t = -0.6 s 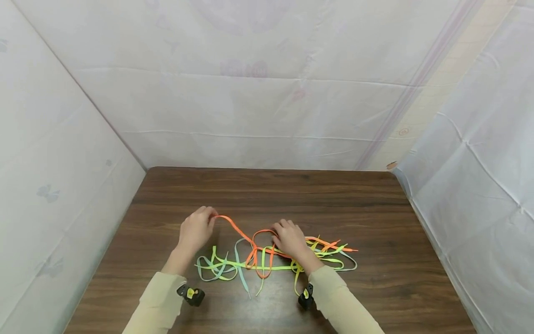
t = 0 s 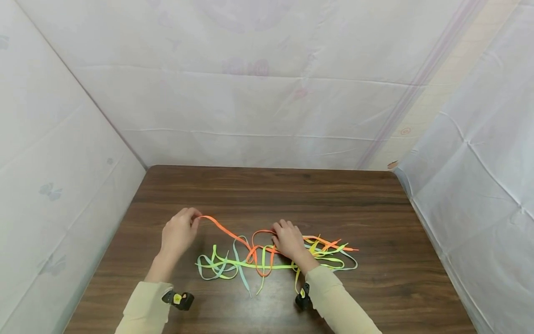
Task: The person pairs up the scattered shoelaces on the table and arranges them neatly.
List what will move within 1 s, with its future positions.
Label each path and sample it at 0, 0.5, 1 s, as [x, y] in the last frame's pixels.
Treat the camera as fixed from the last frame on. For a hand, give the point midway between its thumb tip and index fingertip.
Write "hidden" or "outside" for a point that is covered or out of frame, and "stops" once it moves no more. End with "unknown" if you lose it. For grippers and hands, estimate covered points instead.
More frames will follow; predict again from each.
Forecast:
left hand: [192, 219] [178, 219] [168, 221]
right hand: [266, 235] [272, 235] [281, 231]

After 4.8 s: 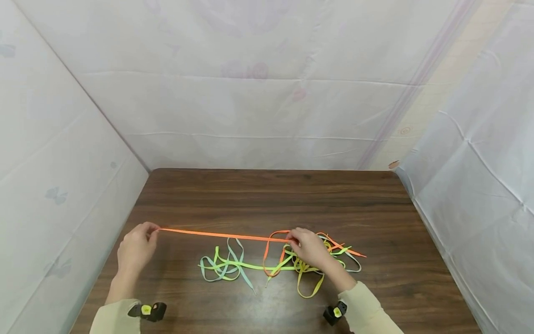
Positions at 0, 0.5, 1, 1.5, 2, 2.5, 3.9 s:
orange shoelace: [252, 238] [252, 238] [251, 237] [251, 239] [252, 235] [262, 223] [275, 198]
left hand: [149, 232] [144, 232] [138, 232] [134, 234] [136, 233] [155, 222] [178, 190]
right hand: [280, 244] [297, 245] [311, 245] [324, 247] [341, 241] [352, 226] [355, 192]

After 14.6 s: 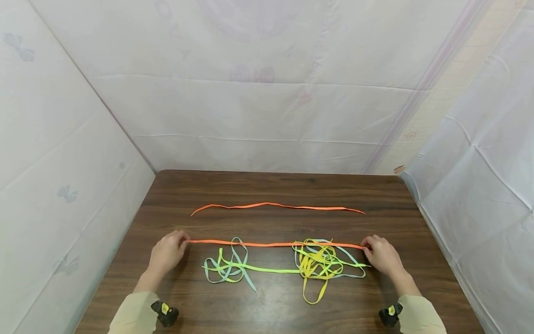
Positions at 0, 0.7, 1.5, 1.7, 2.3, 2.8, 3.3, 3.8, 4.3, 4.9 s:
orange shoelace: [280, 244] [282, 245] [282, 244] [282, 245] [279, 245] [276, 243] [274, 238] [273, 236] stops
left hand: [179, 243] [180, 243] [179, 240] [179, 239] [177, 237] [176, 239] [171, 239] [170, 237] [166, 234] [165, 233]
right hand: [358, 249] [327, 238] [286, 243] [283, 243] [282, 246] [281, 243] [294, 240] [315, 239] [334, 237] [353, 235]

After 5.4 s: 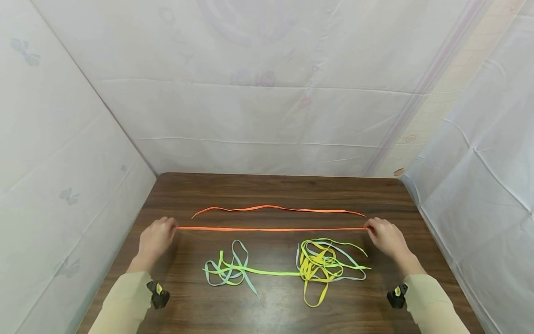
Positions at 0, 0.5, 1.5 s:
orange shoelace: [272, 230] [275, 220] [278, 213]
left hand: [167, 229] [173, 220] [183, 209]
right hand: [361, 230] [362, 222] [360, 213]

